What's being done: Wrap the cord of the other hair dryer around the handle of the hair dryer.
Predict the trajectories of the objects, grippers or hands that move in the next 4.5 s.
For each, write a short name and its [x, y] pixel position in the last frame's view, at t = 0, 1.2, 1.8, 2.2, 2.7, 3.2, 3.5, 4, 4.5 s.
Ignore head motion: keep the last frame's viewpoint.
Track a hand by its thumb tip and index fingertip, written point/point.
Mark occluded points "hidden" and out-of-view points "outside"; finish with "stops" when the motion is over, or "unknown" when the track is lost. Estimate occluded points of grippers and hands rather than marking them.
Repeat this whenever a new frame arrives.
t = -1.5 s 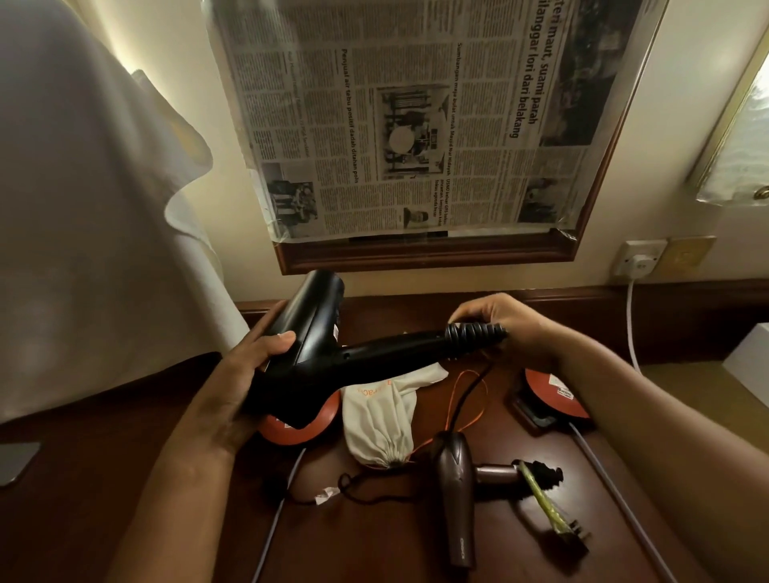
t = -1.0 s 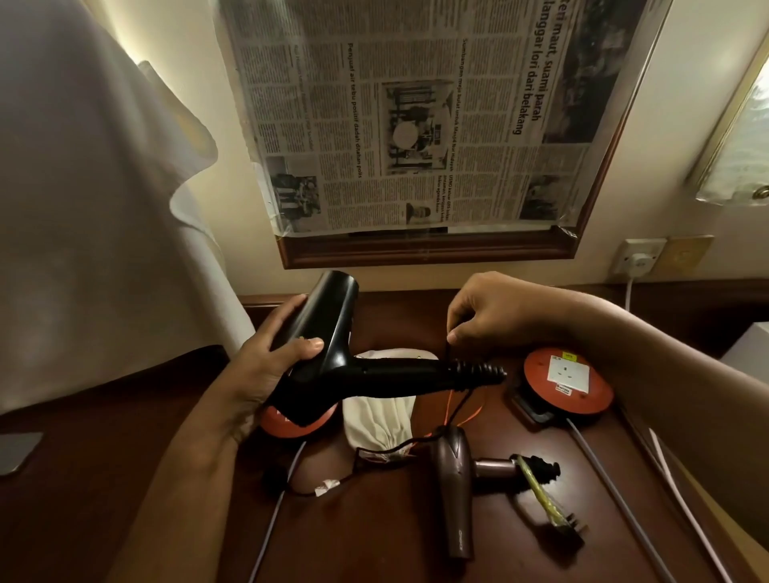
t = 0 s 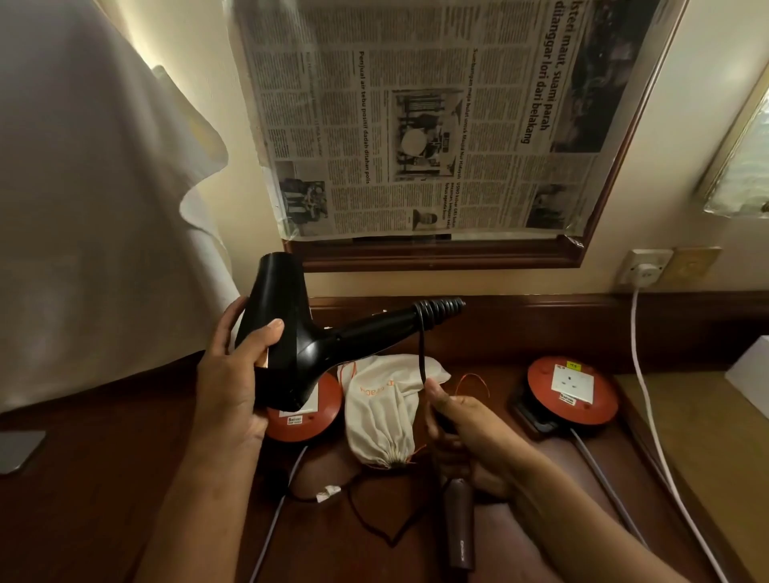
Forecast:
black hair dryer: [318, 345] [315, 372] [327, 389] [291, 313] [240, 207] [250, 269] [293, 309] [336, 319] [357, 366]
left hand: [281, 323]/[256, 290] [273, 346]/[278, 305] [312, 368]/[290, 310] [264, 286]/[237, 240] [198, 174]/[162, 128] [217, 242]/[195, 204] [257, 284]/[245, 250] [303, 294]/[296, 264] [326, 343]/[325, 316]
right hand: [425, 379]/[432, 434] [434, 343]/[456, 359] [414, 333]/[415, 337] [396, 256]/[399, 277] [392, 146]/[364, 157] [372, 324]/[363, 352] [389, 374]/[376, 392] [436, 381]/[431, 405] [472, 413]/[456, 451]

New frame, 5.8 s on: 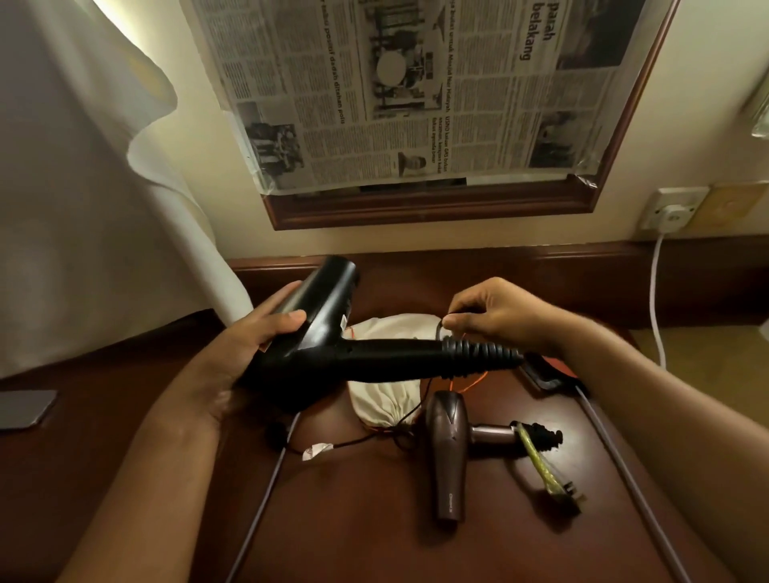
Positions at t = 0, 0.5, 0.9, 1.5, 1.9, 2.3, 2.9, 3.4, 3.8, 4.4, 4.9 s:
black hair dryer: [339, 353] [341, 350] [317, 335] [349, 352] [334, 362] [323, 350] [305, 344] [313, 363] [318, 381] [327, 387] [306, 366]
left hand: [312, 322]/[324, 284] [316, 310]/[296, 273] [290, 304]/[262, 263] [316, 328]/[321, 324] [305, 333]/[310, 333] [285, 317]/[288, 313] [266, 316]/[281, 315] [280, 333]/[287, 320] [287, 360]/[302, 310] [315, 356]/[303, 311] [278, 330]/[261, 307]
right hand: [440, 323]/[449, 334] [434, 315]/[440, 330] [444, 334]/[420, 321] [425, 353]/[411, 365] [436, 369]/[421, 385] [437, 377]/[426, 417] [422, 372]/[428, 415] [440, 363]/[451, 375] [423, 359]/[461, 340] [414, 348]/[426, 352] [432, 371]/[411, 379]

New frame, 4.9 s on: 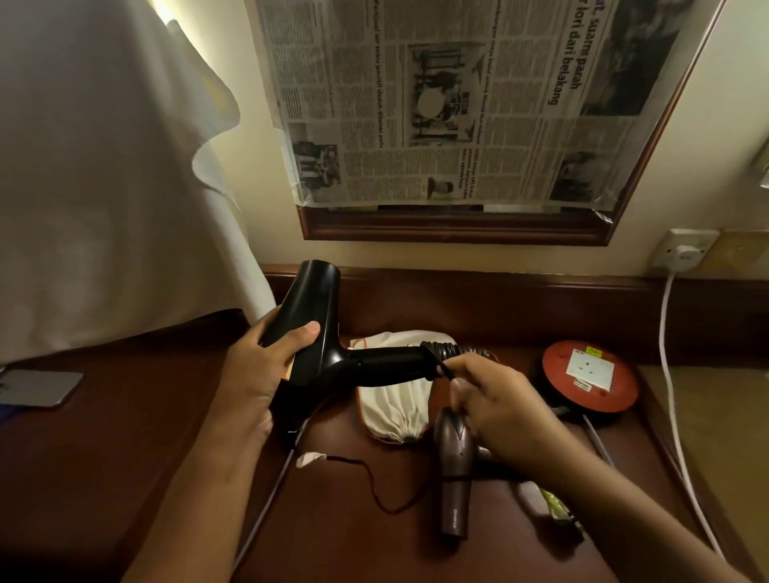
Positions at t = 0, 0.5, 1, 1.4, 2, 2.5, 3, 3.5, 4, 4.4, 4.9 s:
black hair dryer: [340, 361] [343, 345] [360, 349] [353, 350] [346, 366] [348, 373] [334, 362] [334, 357] [323, 355] [312, 351] [321, 381]
left hand: [317, 325]/[301, 304] [316, 310]/[305, 298] [335, 311]/[330, 309] [325, 317]/[333, 315] [313, 318]/[337, 322] [334, 322]/[321, 302] [318, 321]/[295, 296] [305, 321]/[296, 307] [294, 319]/[301, 314] [275, 310]/[292, 315] [288, 333]/[291, 316]
right hand: [456, 376]/[436, 381] [446, 395]/[440, 428] [445, 402]/[440, 423] [456, 374]/[454, 405] [435, 348]/[450, 360] [433, 336]/[447, 346] [435, 383]/[418, 385] [429, 399]/[419, 420] [420, 392]/[409, 426] [411, 378]/[403, 401] [415, 345]/[423, 349]

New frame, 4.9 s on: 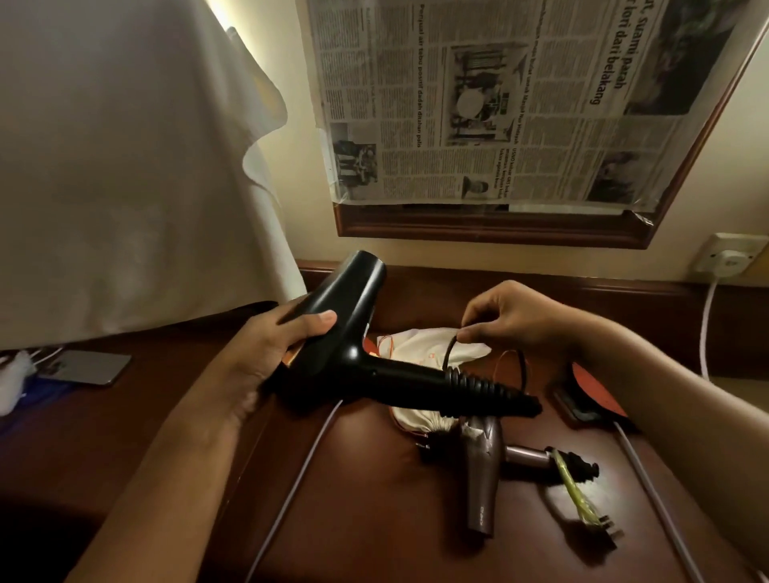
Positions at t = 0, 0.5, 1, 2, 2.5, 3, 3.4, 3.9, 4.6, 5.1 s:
black hair dryer: [363, 367] [365, 348] [355, 331] [346, 338] [351, 386] [367, 356] [372, 334] [394, 326] [377, 331] [395, 342]
left hand: [338, 317]/[335, 304] [342, 304]/[331, 292] [329, 296]/[320, 286] [315, 301]/[337, 305] [340, 338]/[327, 312] [356, 319]/[342, 306] [354, 302]/[338, 290] [368, 294]/[362, 289] [353, 295]/[359, 301] [369, 301]/[380, 307]
right hand: [453, 336]/[460, 342] [438, 336]/[444, 344] [452, 356]/[447, 399] [429, 376]/[445, 423] [436, 345]/[441, 348] [436, 328]/[438, 328] [463, 354]/[445, 342] [461, 370]/[456, 404] [480, 390]/[483, 429] [473, 362]/[490, 402]

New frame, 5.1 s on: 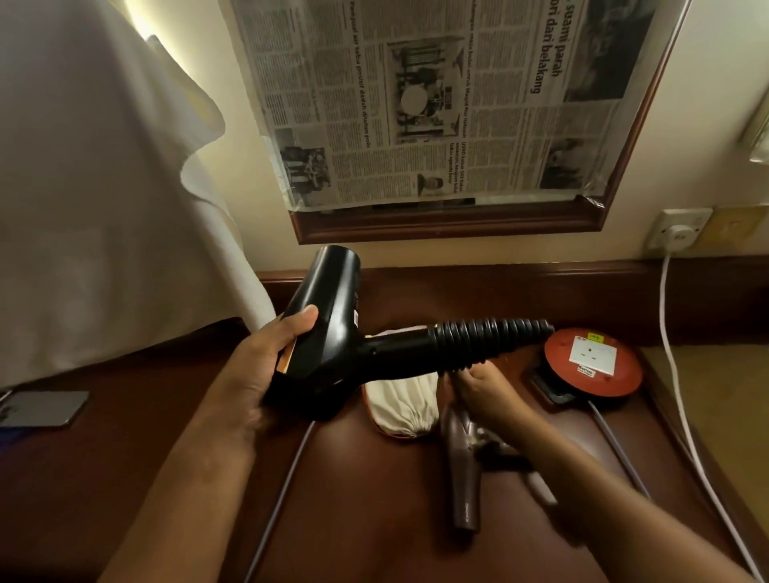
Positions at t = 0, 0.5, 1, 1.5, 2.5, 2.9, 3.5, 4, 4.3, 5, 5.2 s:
black hair dryer: [354, 352] [374, 402] [368, 377] [361, 341] [369, 365] [389, 397] [392, 385] [376, 355] [375, 364] [334, 464] [327, 484]
left hand: [318, 315]/[335, 318] [357, 351]/[358, 328] [359, 338]/[348, 335] [338, 307]/[329, 302] [343, 325]/[348, 314] [376, 348]/[375, 315] [383, 346]/[372, 328] [365, 321]/[337, 307] [348, 336]/[345, 330] [306, 435]/[308, 440] [304, 454]/[302, 450]
right hand: [439, 362]/[457, 402] [446, 339]/[478, 327] [436, 347]/[457, 347] [443, 390]/[429, 395] [456, 395]/[470, 417] [448, 375]/[444, 371] [433, 360]/[462, 363] [445, 367]/[436, 383] [443, 385]/[430, 391] [377, 462]/[411, 385] [369, 494]/[383, 451]

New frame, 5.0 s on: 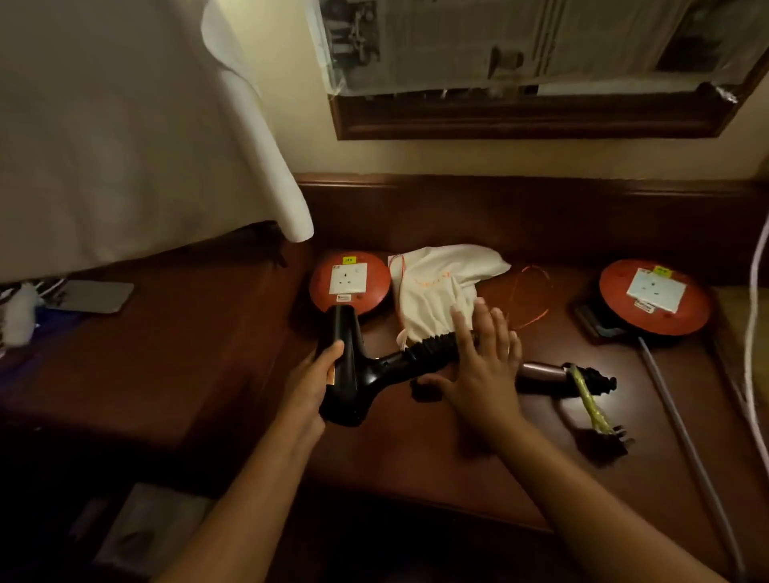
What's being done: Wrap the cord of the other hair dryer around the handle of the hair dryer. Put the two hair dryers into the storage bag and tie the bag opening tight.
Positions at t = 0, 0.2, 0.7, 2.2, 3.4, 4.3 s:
black hair dryer: [370, 373] [353, 384] [333, 374] [351, 379] [384, 347] [384, 347]
white drawstring storage bag: [435, 286] [435, 286] [435, 286] [435, 286] [440, 282] [449, 259]
left hand: [345, 344]/[346, 349] [341, 361]/[339, 357] [341, 365]/[337, 361] [374, 365]/[371, 343] [446, 344]/[438, 338] [441, 277]/[441, 269]
right hand: [416, 376]/[459, 305] [404, 403]/[418, 366] [388, 406]/[409, 382] [407, 385]/[426, 368] [456, 343]/[454, 330] [453, 279]/[457, 272]

